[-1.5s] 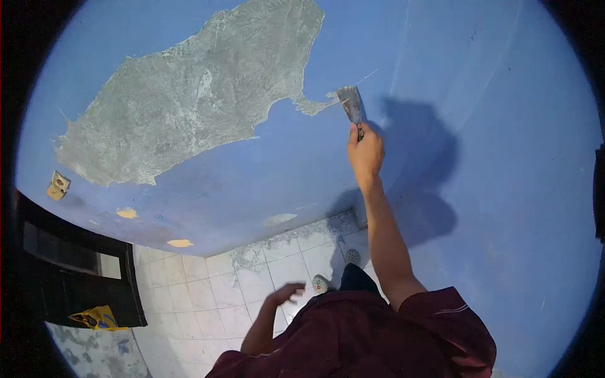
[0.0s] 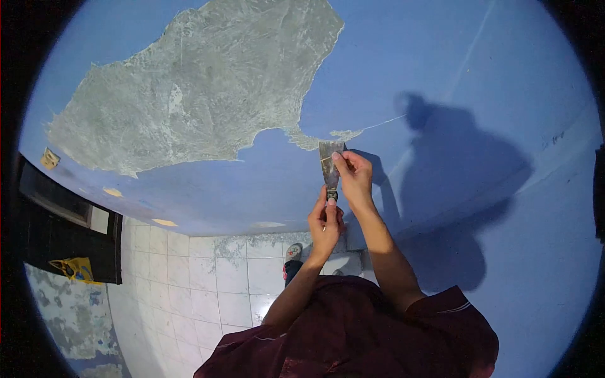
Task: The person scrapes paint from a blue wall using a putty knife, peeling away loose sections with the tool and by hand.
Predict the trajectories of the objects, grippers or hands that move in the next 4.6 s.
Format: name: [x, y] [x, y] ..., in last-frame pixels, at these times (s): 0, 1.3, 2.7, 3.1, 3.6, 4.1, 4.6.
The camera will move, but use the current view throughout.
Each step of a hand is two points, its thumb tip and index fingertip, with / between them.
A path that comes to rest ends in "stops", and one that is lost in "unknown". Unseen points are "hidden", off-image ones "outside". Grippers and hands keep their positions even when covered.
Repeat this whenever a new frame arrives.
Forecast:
metal putty knife with black handle: [331, 176] [324, 170] [331, 171] [329, 171] [339, 170] [347, 170] [343, 164]
left hand: [331, 201]/[324, 185] [323, 196]/[318, 185] [333, 194]/[331, 185] [332, 194]/[330, 184] [348, 193]/[356, 190] [351, 182]/[363, 178] [350, 179]/[364, 178]
right hand: [335, 154]/[337, 165] [331, 150]/[331, 166] [336, 148]/[341, 166] [336, 148]/[339, 165] [344, 150]/[348, 162] [366, 166]/[372, 159] [360, 174]/[366, 168]

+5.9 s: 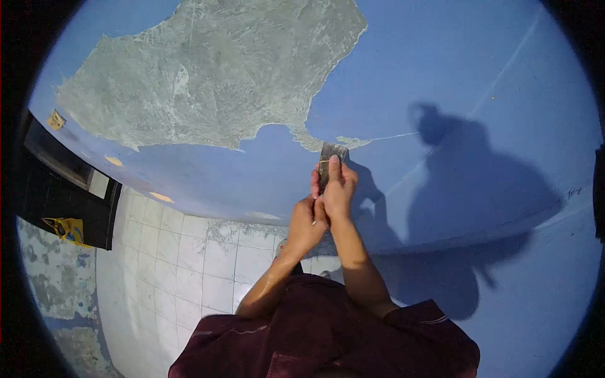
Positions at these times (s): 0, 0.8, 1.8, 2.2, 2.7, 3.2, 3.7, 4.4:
metal putty knife with black handle: [326, 173] [330, 175] [341, 174] [339, 172] [333, 180] stops
left hand: [320, 197]/[323, 203] [330, 195]/[333, 203] [341, 185]/[348, 200] [341, 186]/[345, 200] [334, 194]/[339, 212] [335, 198]/[339, 208] [342, 195]/[347, 207] [342, 195]/[346, 208]
right hand: [334, 155]/[320, 169] [336, 155]/[325, 170] [373, 196]/[370, 191] [357, 184]/[357, 179] [340, 160]/[325, 170] stops

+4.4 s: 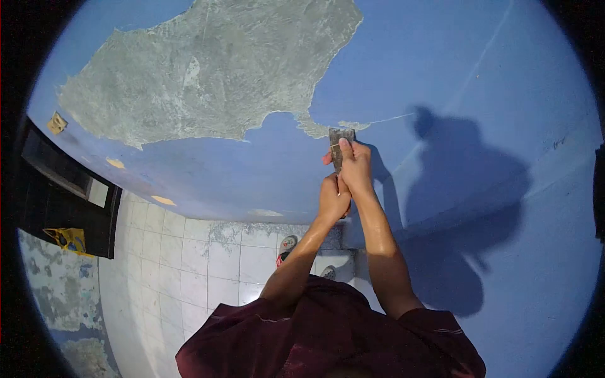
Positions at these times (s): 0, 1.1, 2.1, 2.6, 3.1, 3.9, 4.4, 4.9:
left hand: [346, 178]/[350, 191] [345, 170]/[349, 188] [351, 170]/[358, 186] [341, 159]/[352, 176] [337, 171]/[344, 187] [339, 185]/[350, 198] [343, 185]/[355, 199] [338, 185]/[348, 199]
right hand: [343, 140]/[332, 153] [364, 197]/[351, 204] [377, 199]/[360, 208] [376, 202]/[357, 206] [367, 185]/[348, 192] [347, 143]/[338, 150] [350, 142]/[342, 151] [348, 139]/[341, 155]

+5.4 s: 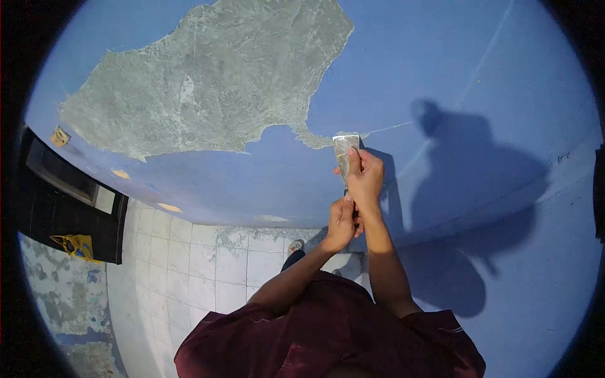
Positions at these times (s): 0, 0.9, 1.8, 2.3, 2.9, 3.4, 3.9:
left hand: [347, 195]/[360, 207] [346, 190]/[358, 210] [342, 189]/[352, 210] [344, 190]/[353, 211] [345, 187]/[354, 208] [336, 186]/[341, 206] [345, 188]/[352, 208]
right hand: [351, 149]/[344, 160] [348, 152]/[341, 158] [346, 146]/[338, 155] [346, 146]/[338, 154] [346, 143]/[337, 152] [346, 144]/[336, 151] [368, 173]/[362, 169]

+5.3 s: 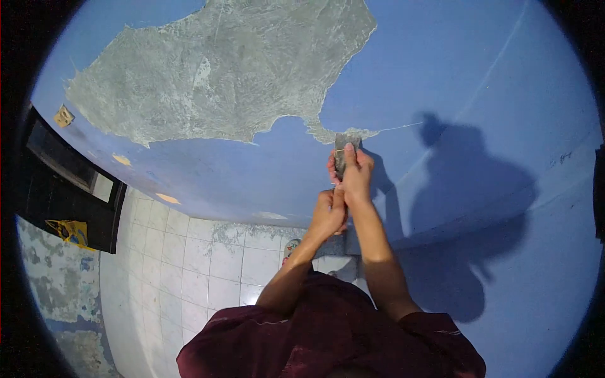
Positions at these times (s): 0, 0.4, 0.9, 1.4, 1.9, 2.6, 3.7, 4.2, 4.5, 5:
metal putty knife with black handle: [341, 167] [343, 165] [342, 174] [345, 171] [342, 171] [333, 174] [330, 164] [330, 164] [316, 162] [318, 168]
left hand: [340, 185]/[343, 209] [344, 184]/[349, 207] [340, 186]/[343, 207] [343, 183]/[347, 205] [341, 180]/[353, 200] [332, 185]/[336, 209] [328, 180]/[333, 203] [329, 181]/[333, 205] [316, 181]/[317, 205] [316, 184]/[319, 206]
right hand: [349, 143]/[336, 154] [350, 141]/[337, 155] [357, 161]/[344, 165] [368, 178]/[357, 177] [359, 182]/[348, 183] [340, 149]/[329, 157] [336, 142]/[324, 153] [335, 142]/[324, 153] [327, 139]/[312, 149] [326, 146]/[312, 158]

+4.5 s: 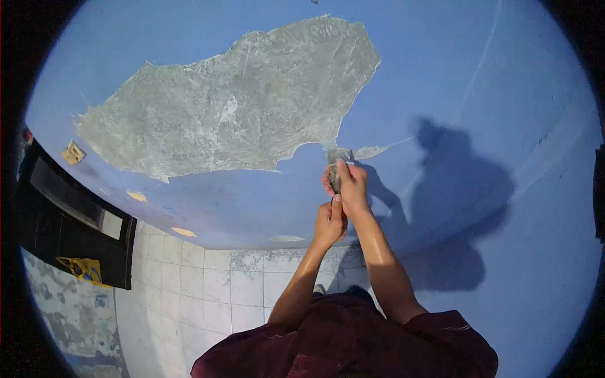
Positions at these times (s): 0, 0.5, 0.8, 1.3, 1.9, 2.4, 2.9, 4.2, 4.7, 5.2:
metal putty knife with black handle: [337, 180] [339, 186] [338, 183] [337, 181] [337, 181] [337, 184] [346, 180] [358, 183] stops
left hand: [338, 198]/[342, 219] [339, 200]/[343, 220] [339, 198]/[343, 219] [339, 197]/[339, 219] [338, 196]/[338, 215] [338, 196]/[339, 216] [346, 193]/[352, 211] [359, 195]/[362, 218] [361, 195]/[369, 214] [357, 193]/[364, 212]
right hand: [345, 159]/[332, 170] [344, 165]/[332, 178] [344, 162]/[332, 174] [344, 159]/[332, 173] [343, 160]/[332, 172] [364, 259]/[370, 245] [370, 302]/[370, 309] [361, 158]/[362, 169] stops

